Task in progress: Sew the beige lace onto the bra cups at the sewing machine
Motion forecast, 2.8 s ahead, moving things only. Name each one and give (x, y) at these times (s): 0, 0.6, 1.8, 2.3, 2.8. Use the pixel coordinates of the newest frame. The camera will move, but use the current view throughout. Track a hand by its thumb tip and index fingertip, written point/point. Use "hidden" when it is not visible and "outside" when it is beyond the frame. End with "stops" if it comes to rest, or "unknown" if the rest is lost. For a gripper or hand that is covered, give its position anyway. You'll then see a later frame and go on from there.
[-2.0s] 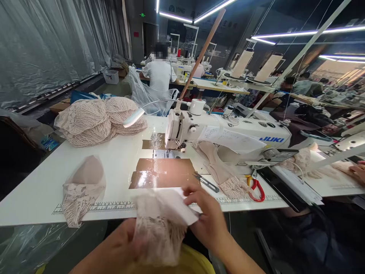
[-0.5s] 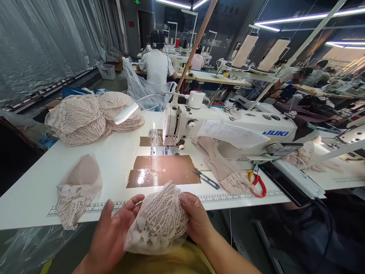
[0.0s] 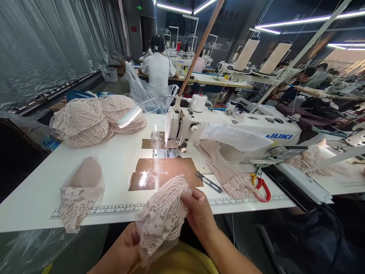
beige lace bra cup with foam pad: (163, 215) (156, 218) (168, 205) (131, 164) (149, 160)
left hand: (157, 252)/(149, 263) (151, 220)/(156, 195) (165, 199)/(161, 207) (133, 154)/(129, 161) (167, 166)/(163, 173)
right hand: (181, 195)/(181, 199) (159, 209)/(164, 216) (167, 192)/(170, 198) (182, 172)/(180, 173) (173, 167)/(169, 171)

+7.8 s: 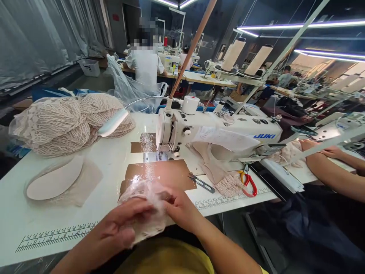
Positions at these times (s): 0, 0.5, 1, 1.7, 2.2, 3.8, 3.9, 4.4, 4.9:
beige lace bra cup with foam pad: (145, 212) (153, 223) (152, 209) (151, 211) (149, 223) (108, 166) (128, 162) (141, 165) (143, 158)
left hand: (133, 225)/(149, 205) (133, 228)/(145, 202) (138, 211)/(143, 194) (123, 204)/(132, 203) (150, 221)/(149, 221) (119, 157)/(114, 166) (138, 161)/(134, 170) (162, 172)/(159, 180) (158, 165)/(161, 164)
right hand: (157, 204)/(159, 206) (161, 210)/(169, 200) (166, 189)/(169, 181) (169, 191)/(172, 200) (155, 208)/(153, 215) (177, 175)/(176, 177) (175, 172)/(172, 174) (168, 174)/(162, 176) (168, 169)/(160, 164)

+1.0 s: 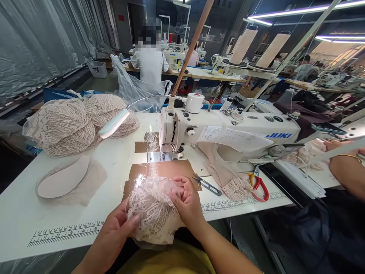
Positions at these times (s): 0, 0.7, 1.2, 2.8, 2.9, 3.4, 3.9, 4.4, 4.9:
beige lace bra cup with foam pad: (154, 212) (153, 213) (151, 225) (110, 167) (131, 163) (144, 165) (147, 158) (146, 159) (146, 161)
left hand: (140, 213)/(146, 195) (126, 204)/(135, 203) (152, 223)/(152, 223) (121, 158)/(117, 167) (140, 162)/(137, 170) (165, 173)/(162, 181) (161, 166)/(164, 164) (159, 164)/(163, 160) (150, 167)/(159, 163)
right hand: (169, 191)/(172, 182) (171, 194)/(175, 203) (156, 211)/(155, 218) (180, 177)/(179, 178) (178, 173)/(175, 175) (171, 174)/(165, 177) (172, 169)/(164, 164) stops

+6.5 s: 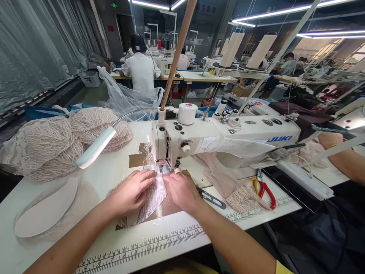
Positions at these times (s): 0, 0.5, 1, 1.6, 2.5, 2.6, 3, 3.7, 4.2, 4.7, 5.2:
beige lace bra cup with foam pad: (144, 198) (137, 195) (136, 197) (135, 197) (132, 195) (132, 194) (133, 194) (134, 177) (133, 170) (133, 169) (143, 198)
left hand: (145, 192)/(157, 181) (149, 194)/(147, 201) (149, 203)/(159, 203) (151, 203)/(162, 204) (150, 198)/(161, 192) (151, 198)/(161, 191) (150, 196)/(161, 187) (148, 182)/(161, 177) (148, 178)/(163, 175) (147, 174)/(160, 170) (149, 181)/(147, 187)
right hand: (171, 182)/(163, 180) (170, 187)/(163, 188) (180, 208)/(164, 204) (177, 203)/(165, 202) (178, 204)/(165, 199) (178, 204)/(166, 199) (177, 202)/(167, 200) (172, 189)/(166, 188) (169, 183)/(161, 177) (169, 182)/(160, 177) (171, 178)/(165, 175)

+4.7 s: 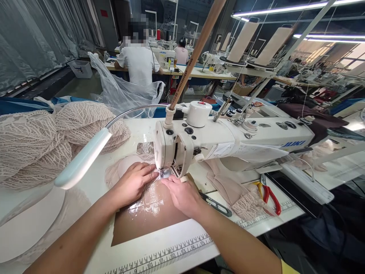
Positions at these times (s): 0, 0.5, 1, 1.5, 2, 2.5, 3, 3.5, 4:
beige lace bra cup with foam pad: (130, 174) (142, 207) (142, 206) (141, 203) (139, 204) (140, 203) stops
left hand: (146, 179)/(161, 174) (149, 188)/(146, 193) (156, 195)/(163, 186) (141, 179)/(139, 178) (140, 184)/(142, 183) (146, 195)/(149, 194) (148, 194)/(149, 192) (150, 197)/(138, 202) (145, 198)/(138, 201)
right hand: (171, 187)/(161, 182) (173, 183)/(166, 180) (172, 188)/(164, 186) (166, 196)/(162, 195) (159, 220)/(160, 214) (174, 196)/(168, 198) (173, 196)/(167, 198) (172, 198)/(165, 200) (170, 201)/(163, 201)

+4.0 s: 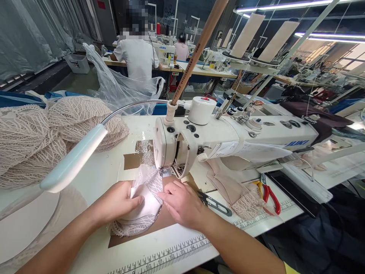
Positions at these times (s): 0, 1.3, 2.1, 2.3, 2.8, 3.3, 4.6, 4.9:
beige lace bra cup with foam pad: (140, 202) (139, 196) (137, 180) (137, 178) (135, 175) stops
left hand: (143, 197)/(136, 201) (156, 196)/(163, 184) (157, 188)/(164, 181) (156, 188)/(163, 181) (154, 185)/(160, 176) (154, 193)/(162, 185) (152, 196)/(158, 196) (154, 194)/(156, 195)
right hand: (169, 201)/(163, 201) (170, 190)/(164, 189) (170, 186)/(161, 183) (169, 187)/(161, 184) (170, 185)/(160, 180) (170, 187)/(161, 183) (171, 190)/(164, 190) (171, 190)/(163, 189)

